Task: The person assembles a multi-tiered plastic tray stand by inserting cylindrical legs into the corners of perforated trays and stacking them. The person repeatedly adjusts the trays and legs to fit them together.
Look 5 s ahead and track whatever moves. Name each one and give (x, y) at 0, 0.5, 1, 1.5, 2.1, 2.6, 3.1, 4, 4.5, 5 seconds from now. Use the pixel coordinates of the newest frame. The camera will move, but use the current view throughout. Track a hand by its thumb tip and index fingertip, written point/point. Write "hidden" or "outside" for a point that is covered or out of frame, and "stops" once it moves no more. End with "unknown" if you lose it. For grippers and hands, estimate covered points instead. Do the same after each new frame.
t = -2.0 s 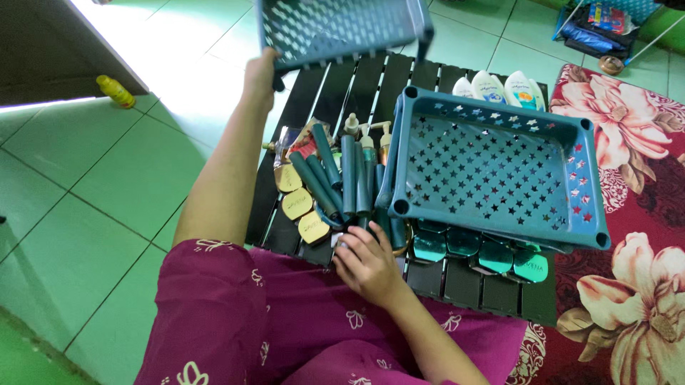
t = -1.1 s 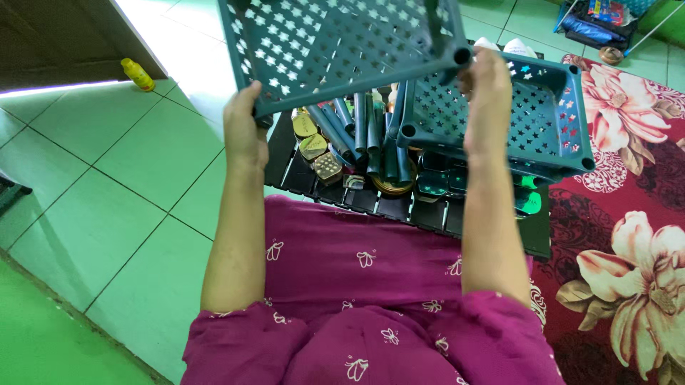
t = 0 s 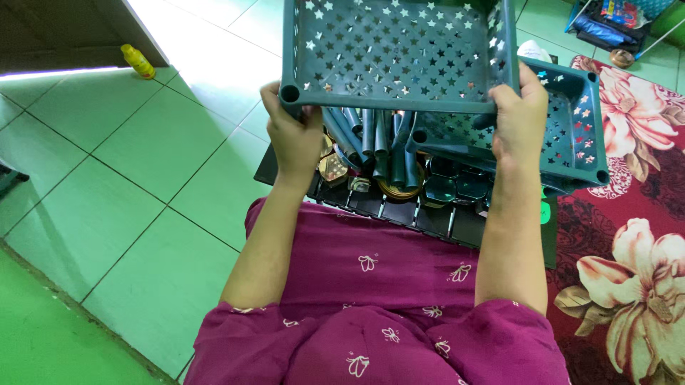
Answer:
teal star-perforated tray: (398, 48) (406, 40) (438, 28) (425, 49) (409, 49) (402, 53) (406, 51) (397, 44) (392, 58) (390, 106)
left hand: (317, 100)/(290, 89) (313, 91)/(297, 76) (331, 100)/(313, 65) (328, 93)/(329, 70) (293, 79)/(310, 69) (281, 83)/(303, 85) (284, 76)/(311, 84) (291, 86)/(311, 81) (288, 94)/(299, 77) (281, 115)/(291, 104)
right hand: (496, 86)/(498, 57) (499, 93)/(501, 61) (533, 89)/(545, 50) (530, 89)/(542, 52) (509, 87)/(526, 51) (489, 104)/(505, 59) (506, 69)/(517, 54) (498, 78)/(507, 65) (512, 78)/(497, 77) (501, 106)/(509, 95)

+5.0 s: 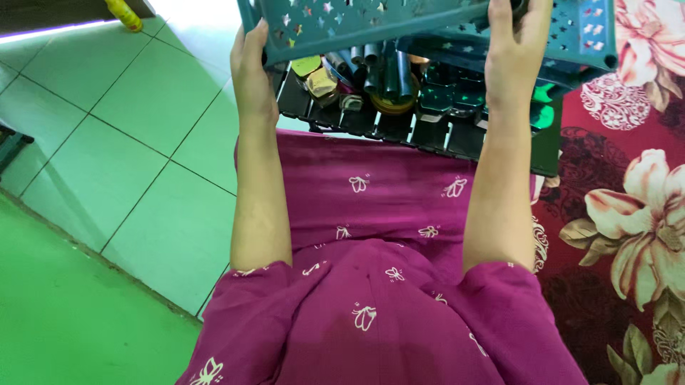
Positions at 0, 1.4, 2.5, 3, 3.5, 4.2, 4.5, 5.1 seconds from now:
teal star-perforated tray: (375, 11) (387, 11) (404, 15) (430, 17) (430, 21) (442, 18) (429, 20) (423, 29)
left hand: (259, 29)/(270, 18) (295, 94)/(295, 70) (330, 93)/(285, 39) (342, 105)/(343, 75) (338, 103)/(340, 100) (350, 115)/(298, 36) (330, 98)/(318, 51) (331, 95)/(316, 55)
right hand: outside (510, 39)/(490, 40) (513, 59)/(530, 32) (536, 65)/(567, 34) (491, 105)/(510, 97) (505, 105)/(516, 101) (503, 105)/(512, 102) (496, 111)/(507, 102)

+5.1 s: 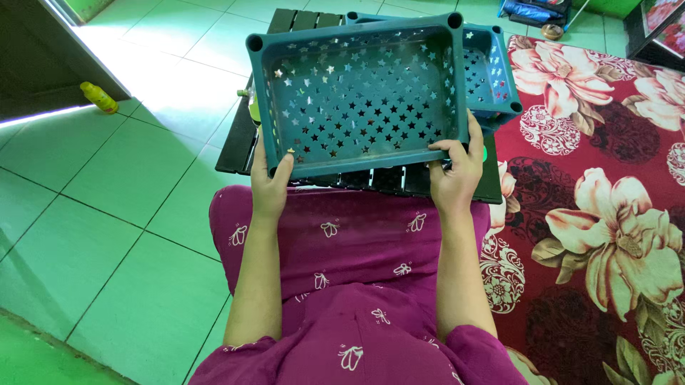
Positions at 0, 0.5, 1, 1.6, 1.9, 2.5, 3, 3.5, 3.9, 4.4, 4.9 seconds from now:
teal star-perforated tray: (359, 98) (339, 95) (265, 95) (239, 96) (240, 97) (248, 96) (302, 89) (304, 89) (319, 90) (318, 91) (319, 96)
teal cylindrical leg: hidden hidden hidden hidden hidden (323, 137) (418, 144) (434, 164) (516, 104) (472, 69) (455, 80)
left hand: (290, 156)/(275, 125) (296, 174)/(263, 152) (239, 174)/(214, 178) (220, 176)/(192, 182) (222, 176)/(195, 183) (227, 177)/(200, 184) (262, 170)/(236, 171) (273, 164)/(248, 165) (280, 166)/(254, 166) (284, 165)/(256, 167) (284, 165)/(260, 168)
right hand: (430, 154)/(435, 147) (416, 141)/(421, 135) (364, 155)/(360, 148) (309, 151)/(306, 122) (312, 152)/(308, 129) (316, 148)/(311, 132) (430, 179)/(431, 173) (427, 187)/(420, 167) (483, 108)/(507, 93) (439, 91)/(460, 74) (425, 101)/(443, 85)

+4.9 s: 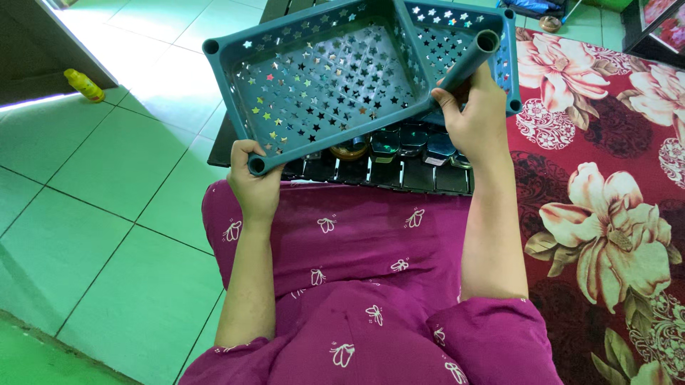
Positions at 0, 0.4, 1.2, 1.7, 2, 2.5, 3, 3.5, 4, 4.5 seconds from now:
teal star-perforated tray: (323, 80) (318, 69) (314, 74) (326, 78) (323, 78) (271, 65) (207, 10) (290, 7) (327, 29) (328, 52)
teal cylindrical leg: (466, 66) (447, 27) (448, 20) (473, 23) (477, 22) (392, 5) outside outside outside (396, 30)
left hand: (287, 152)/(262, 155) (268, 146)/(239, 151) (231, 118)/(258, 109) (223, 113)/(246, 105) (227, 119)/(250, 103) (177, 112)/(203, 96) (153, 44)/(172, 32) (239, 21)/(248, 25) (273, 35)/(284, 40) (276, 58)/(272, 59)
right hand: (433, 88)/(453, 72) (433, 106)/(451, 49) (458, 80)/(468, 23) outside/(473, 16) outside (424, 41)/(441, 10) (387, 110)/(407, 50) (401, 3)/outside (403, 58)/(409, 30) (472, 94)/(483, 71)

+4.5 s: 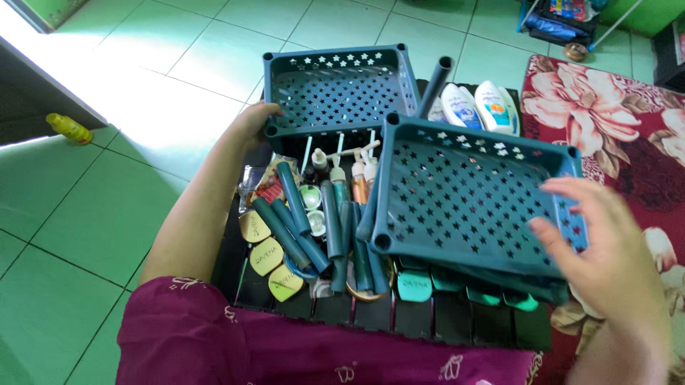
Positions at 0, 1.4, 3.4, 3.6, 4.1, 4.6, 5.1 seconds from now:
teal star-perforated tray: (339, 94) (296, 125) (296, 125) (296, 125) (296, 125) (343, 96) (346, 98)
stack of teal perforated trays: (476, 201) (443, 164) (246, 268) (236, 268) hidden hidden hidden
teal cylindrical leg: (433, 88) (433, 88) (433, 88) (433, 88) (433, 88) (440, 90) (448, 96)
left hand: (280, 108)/(275, 105) (337, 173)/(328, 156) (232, 288)/(238, 295) (179, 272)/(152, 283) (315, 122)/(305, 94) (346, 147)/(341, 125) (353, 148)/(353, 123)
right hand: (541, 223)/(556, 193) (561, 197)/(564, 176) (482, 291)/(474, 273) (480, 265)/(475, 249) (441, 70)/(460, 48) (426, 64)/(436, 68) (434, 67)/(441, 79)

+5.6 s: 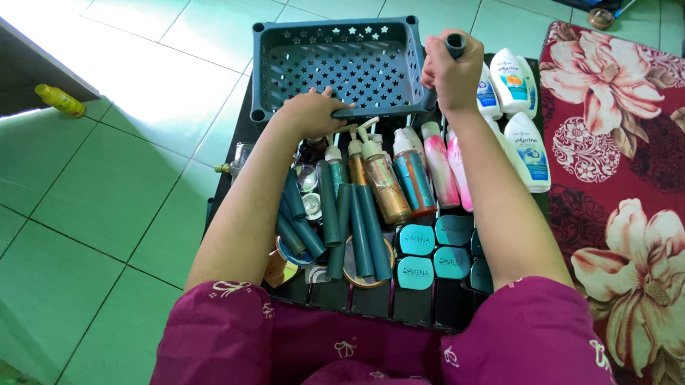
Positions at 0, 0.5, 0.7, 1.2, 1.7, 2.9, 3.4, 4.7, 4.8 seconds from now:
teal cylindrical leg: (329, 203) (329, 203) (329, 203) (329, 203) (329, 203) (329, 203) (329, 203) (494, 88) (480, 101)
left hand: (346, 128)/(353, 107) (346, 120)/(352, 102) (345, 123)/(352, 103) (350, 128)/(354, 104) (348, 126)/(355, 103) (353, 123)/(356, 99) (350, 118)/(356, 93) (360, 103)/(354, 91) (350, 85)/(342, 78)
right hand: (430, 38)/(438, 62) (428, 40)/(438, 56) (434, 30)/(443, 44) (436, 32)/(446, 55) (437, 38)/(449, 62) (437, 43)/(450, 63) (396, 155)/(396, 139) (481, 65)/(501, 41) (458, 82)/(478, 55)

